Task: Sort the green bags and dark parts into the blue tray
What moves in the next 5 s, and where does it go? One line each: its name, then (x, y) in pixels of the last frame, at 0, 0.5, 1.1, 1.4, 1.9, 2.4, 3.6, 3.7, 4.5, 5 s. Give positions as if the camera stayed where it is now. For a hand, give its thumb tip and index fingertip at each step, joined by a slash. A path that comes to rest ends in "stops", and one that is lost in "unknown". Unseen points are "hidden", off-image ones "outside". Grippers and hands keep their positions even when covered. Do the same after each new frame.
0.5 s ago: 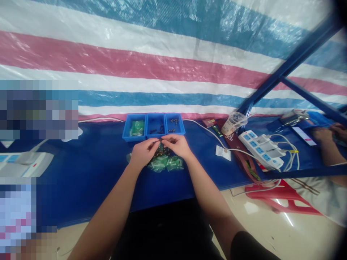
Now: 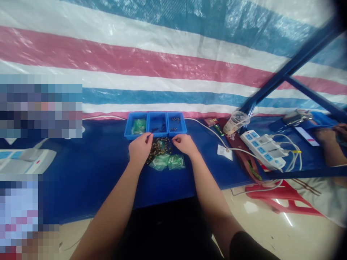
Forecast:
small dark part: hidden hidden hidden hidden (151, 142) (157, 139) (162, 139) stops
left hand: (152, 136)/(151, 135) (149, 143)/(148, 141) (149, 141)/(149, 140) (150, 134)/(149, 129) (152, 143)/(151, 142) (156, 143)/(155, 141) (159, 141)/(159, 139) stops
right hand: (174, 142)/(172, 141) (173, 142)/(171, 142) (173, 142)/(171, 142) (172, 142)/(171, 142) (171, 142)/(170, 143) (167, 141)/(165, 137) (164, 144)/(161, 138) stops

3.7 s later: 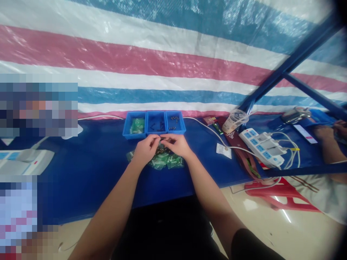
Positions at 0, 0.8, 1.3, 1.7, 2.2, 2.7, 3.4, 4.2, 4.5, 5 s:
small dark part: (161, 139) (162, 136) (160, 138) (162, 137) (161, 138) (161, 137) (161, 137) (147, 134) hidden hidden
left hand: (159, 140)/(159, 139) (159, 140)/(159, 137) (158, 139)/(158, 138) (160, 141)/(159, 138) (159, 141)/(159, 138) (158, 140)/(158, 138) (159, 140)/(158, 138) (148, 135)/(148, 133) (149, 136)/(150, 133) (155, 139)/(156, 137)
right hand: (163, 143)/(160, 137) (164, 139)/(164, 137) (163, 142)/(162, 137) (164, 140)/(163, 137) (164, 140)/(163, 138) (164, 139)/(163, 137) (164, 139)/(163, 137) (172, 139)/(170, 139) (170, 143)/(169, 143) (170, 144)/(170, 143)

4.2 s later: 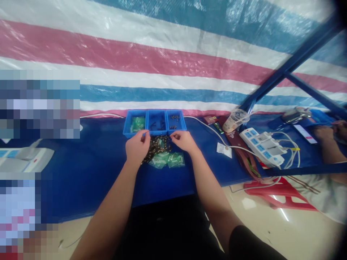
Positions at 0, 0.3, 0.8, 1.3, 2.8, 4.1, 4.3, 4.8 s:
small dark part: hidden hidden (168, 142) (169, 139) (160, 136) stops
left hand: (148, 134)/(148, 132) (150, 135)/(150, 133) (155, 138)/(156, 137) (157, 139)/(157, 137) (158, 139)/(157, 136) stops
right hand: (173, 139)/(170, 139) (170, 143)/(169, 142) (171, 143)/(170, 143) (171, 141)/(169, 141) (165, 139)/(163, 136) stops

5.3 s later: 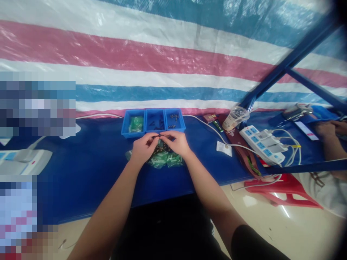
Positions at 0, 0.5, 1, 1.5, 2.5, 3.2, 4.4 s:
small dark part: hidden hidden hidden hidden (167, 138) (167, 139) (159, 135)
left hand: (158, 139)/(157, 136) (157, 139)/(157, 136) (156, 138)/(156, 138) (154, 137)/(153, 139) (148, 134)/(150, 133) (154, 137)/(156, 135) (157, 139)/(158, 137)
right hand: (161, 138)/(160, 135) (161, 138)/(160, 135) (161, 138)/(159, 136) (166, 135)/(167, 139) (168, 139)/(169, 139) (169, 142)/(167, 139) (160, 140)/(160, 134)

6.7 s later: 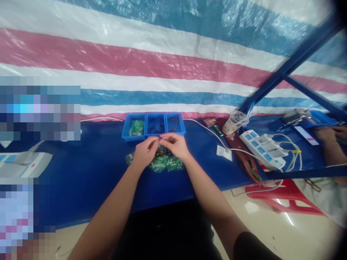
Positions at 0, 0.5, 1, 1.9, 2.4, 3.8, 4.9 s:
right hand: (160, 143)/(160, 138) (159, 143)/(159, 139) (160, 143)/(160, 138) (159, 144)/(158, 139) (161, 142)/(160, 138) (173, 130)/(174, 125) (170, 144)/(170, 144)

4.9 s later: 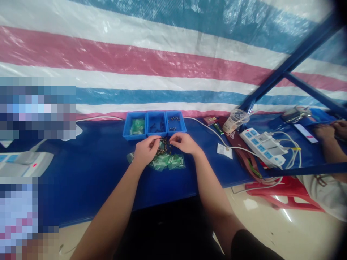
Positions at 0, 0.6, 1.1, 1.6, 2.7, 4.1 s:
small dark part: (169, 141) (163, 138) stops
right hand: (171, 143)/(171, 142) (164, 140)/(162, 135) (164, 139)/(163, 137) (164, 140)/(164, 136) (164, 140)/(164, 136) (163, 142)/(162, 139)

